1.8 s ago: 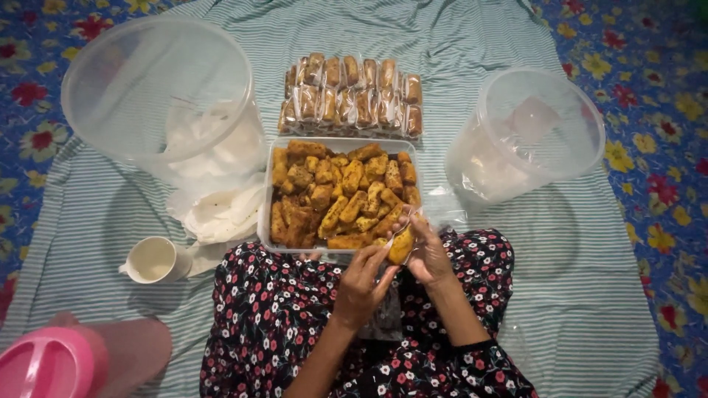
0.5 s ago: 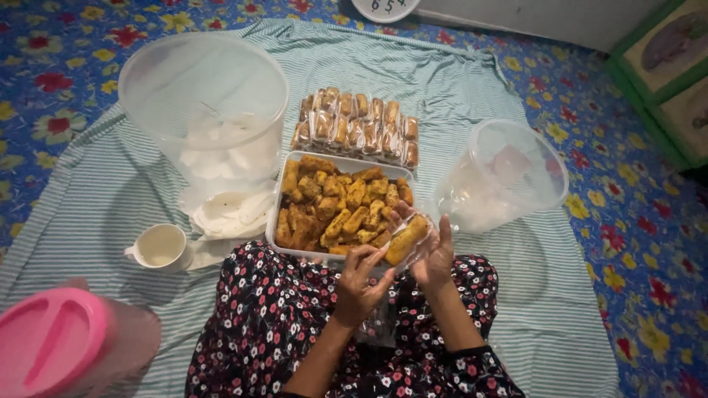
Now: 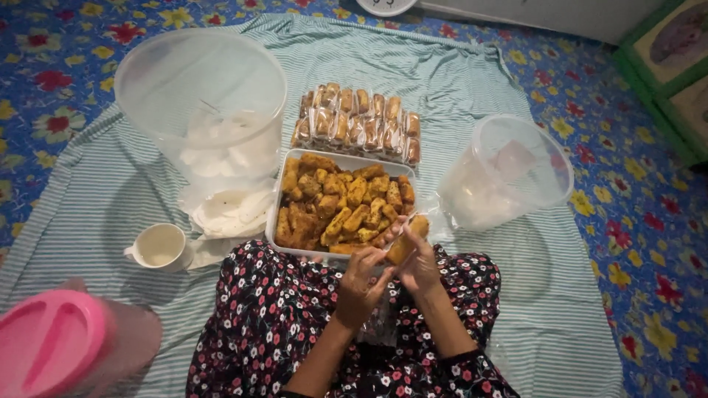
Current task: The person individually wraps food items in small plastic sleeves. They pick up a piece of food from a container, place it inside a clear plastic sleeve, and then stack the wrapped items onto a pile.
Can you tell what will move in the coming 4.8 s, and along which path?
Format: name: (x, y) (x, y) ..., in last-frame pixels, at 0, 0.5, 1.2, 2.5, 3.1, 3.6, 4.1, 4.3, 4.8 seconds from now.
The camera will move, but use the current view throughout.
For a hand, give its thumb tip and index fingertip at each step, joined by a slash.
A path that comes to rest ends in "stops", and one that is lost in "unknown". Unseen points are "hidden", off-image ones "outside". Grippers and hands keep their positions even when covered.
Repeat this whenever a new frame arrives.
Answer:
fried pastry in clear sleeve: (407, 240) (401, 236) (390, 231) (381, 254) (361, 238) (361, 239) (364, 239) (366, 241) (369, 245)
left hand: (392, 268)/(385, 252) (388, 263)/(367, 245) (380, 246)/(367, 239) (373, 234)/(375, 232) (351, 222)/(352, 227) (347, 227)/(344, 233) (345, 229)/(341, 236) (344, 230)/(341, 237) (349, 238)/(358, 232)
right hand: (406, 223)/(400, 218) (388, 236)/(382, 238) (372, 252)/(374, 246) (392, 277)/(384, 272) (378, 226)/(377, 229) (377, 230)/(386, 238) (379, 228)/(389, 236) (382, 230)/(392, 237) (387, 235)/(398, 240)

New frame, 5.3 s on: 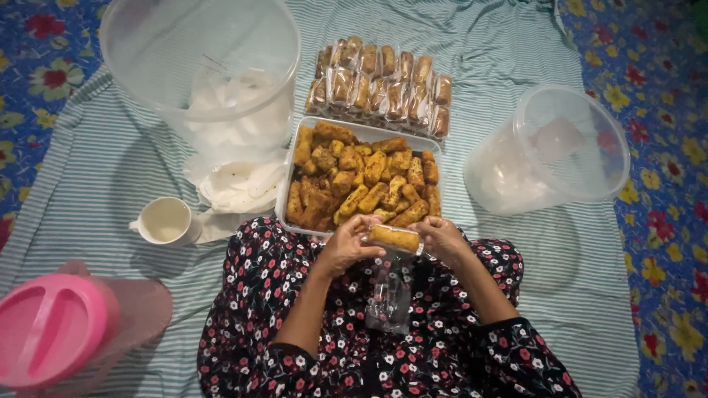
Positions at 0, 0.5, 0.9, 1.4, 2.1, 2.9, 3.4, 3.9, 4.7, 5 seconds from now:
fried pastry in clear sleeve: (394, 238) (395, 241) (393, 238) (393, 241) (390, 250) (422, 222) (417, 218) (423, 209) (414, 207) (415, 210)
left hand: (388, 255)/(381, 223) (383, 255)/(386, 227) (382, 247)/(383, 219) (382, 252)/(385, 224) (384, 252)/(378, 213) (389, 248)/(385, 228) (384, 231)/(380, 226) (364, 213)/(360, 216) (378, 227)/(372, 225) (386, 233)/(373, 213)
right hand: (408, 224)/(422, 229) (412, 228)/(424, 235) (424, 230)/(436, 239) (401, 231)/(396, 210) (380, 262)/(375, 252) (439, 203)/(423, 208) (436, 200)/(417, 205) (444, 190)/(427, 194) (432, 191)/(418, 194) (433, 194)/(418, 196)

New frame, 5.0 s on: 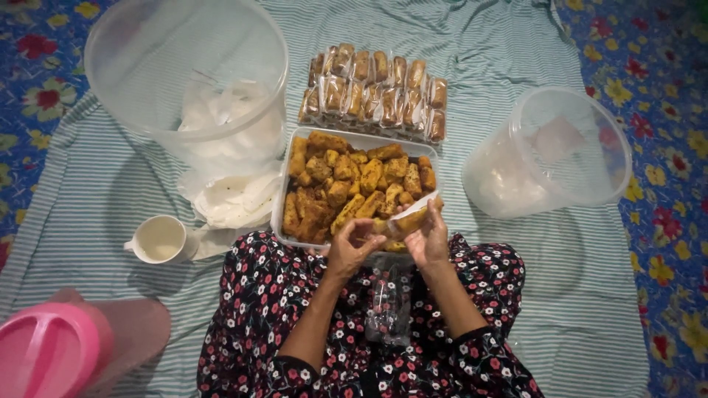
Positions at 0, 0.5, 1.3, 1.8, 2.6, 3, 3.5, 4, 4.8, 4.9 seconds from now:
fried pastry in clear sleeve: (415, 217) (430, 217) (425, 219) (405, 223) (390, 232) (390, 237) (391, 243) (402, 233) (397, 229) (396, 230)
left hand: (385, 241)/(373, 221) (370, 229)/(362, 229) (385, 244)/(389, 241) (370, 231)/(388, 239) (378, 235)/(381, 248) (377, 244)/(382, 246) (382, 248)/(381, 237) (392, 253)/(385, 229) (394, 254)/(387, 240) (393, 252)/(387, 240)
right hand: (432, 200)/(418, 202) (437, 202)/(428, 202) (435, 205)/(426, 204) (409, 212)/(399, 216) (388, 228)/(382, 219) (383, 234)/(381, 221) (382, 238)/(381, 223) (387, 233)/(393, 221) (384, 228)/(393, 214) (386, 227)/(392, 215)

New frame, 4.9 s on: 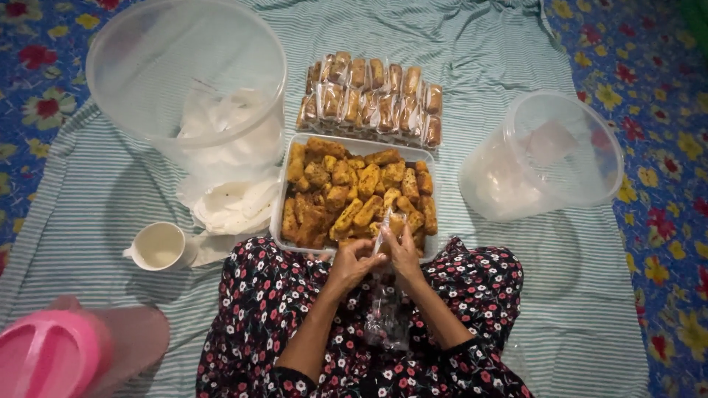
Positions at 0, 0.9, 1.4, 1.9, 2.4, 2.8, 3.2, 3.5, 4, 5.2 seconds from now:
fried pastry in clear sleeve: (392, 233) (384, 225) (386, 227) (409, 217) (444, 163) (456, 104) (446, 84) (437, 85) (433, 89) (425, 91)
left hand: (389, 256)/(383, 244) (384, 248)/(381, 239) (381, 250)/(374, 231) (370, 239)/(369, 237) (360, 227)/(363, 217) (363, 219)/(366, 211) (360, 213)/(362, 212) (359, 214)/(362, 212) (357, 217)/(361, 216) (345, 216)/(349, 210)
right hand: (382, 231)/(387, 219) (377, 234)/(381, 222) (378, 243)/(385, 227) (399, 224)/(406, 219) (439, 168)/(443, 166) (449, 107)/(454, 105) (442, 92)/(446, 91) (433, 92)/(440, 95) (432, 92)/(442, 89) (404, 236)/(404, 224)

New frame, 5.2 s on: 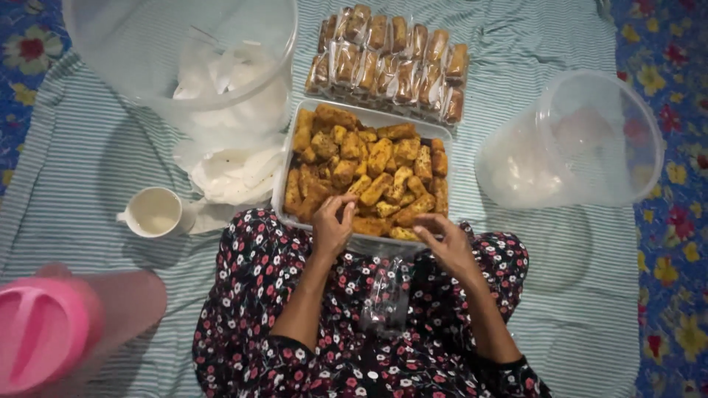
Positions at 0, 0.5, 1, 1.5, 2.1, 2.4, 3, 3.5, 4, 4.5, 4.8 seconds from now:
empty clear plastic sleeve: (385, 294) (385, 294) (382, 302) (384, 236) (384, 226) (385, 229) (393, 230) (397, 250) (401, 272) stops
left hand: (352, 204)/(356, 198) (367, 225)/(368, 221) (371, 227)/(371, 223) (361, 215)/(364, 212) (354, 207)/(352, 205) (350, 204)/(352, 207) (368, 219)/(361, 212) (351, 209)/(350, 211) (250, 185)/(247, 181) (261, 181)/(255, 176) (255, 178)/(253, 178)
right hand: (415, 229)/(415, 216) (391, 269)/(389, 247) (378, 269)/(377, 259) (404, 227)/(404, 224) (415, 206)/(418, 206) (420, 210)/(423, 209) (431, 216)/(431, 217) (438, 242)/(442, 237) (439, 253)/(438, 246) (443, 245)/(443, 237) (437, 237)/(438, 230)

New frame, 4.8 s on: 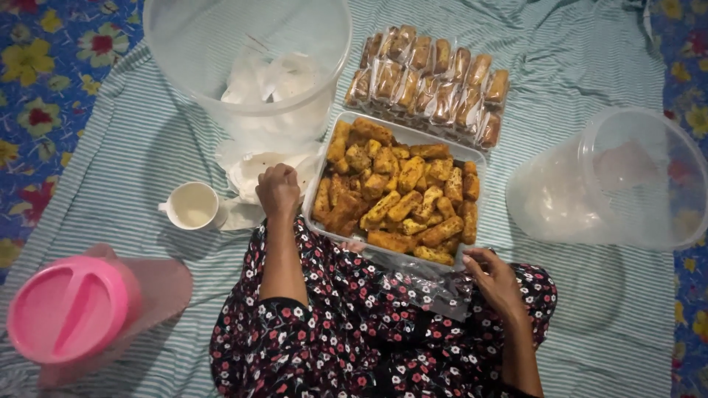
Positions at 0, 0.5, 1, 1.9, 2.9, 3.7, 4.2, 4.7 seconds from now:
white oval paper liner: hidden hidden (276, 168) (293, 171) (335, 188) (339, 190) (335, 188) (360, 181)
left hand: (292, 175)/(290, 175) (293, 186)/(293, 185) (287, 173)/(273, 167) (277, 175)/(276, 180) (331, 199)/(322, 197) (333, 202)/(324, 198) (331, 200)/(324, 196) (363, 197)/(354, 195)
right hand: (465, 257)/(466, 249) (462, 258)/(461, 249) (477, 265)/(476, 257) (462, 275)/(460, 262) (591, 260)/(568, 250) (560, 314)/(544, 308) (523, 334)/(526, 331) (524, 288)/(525, 283)

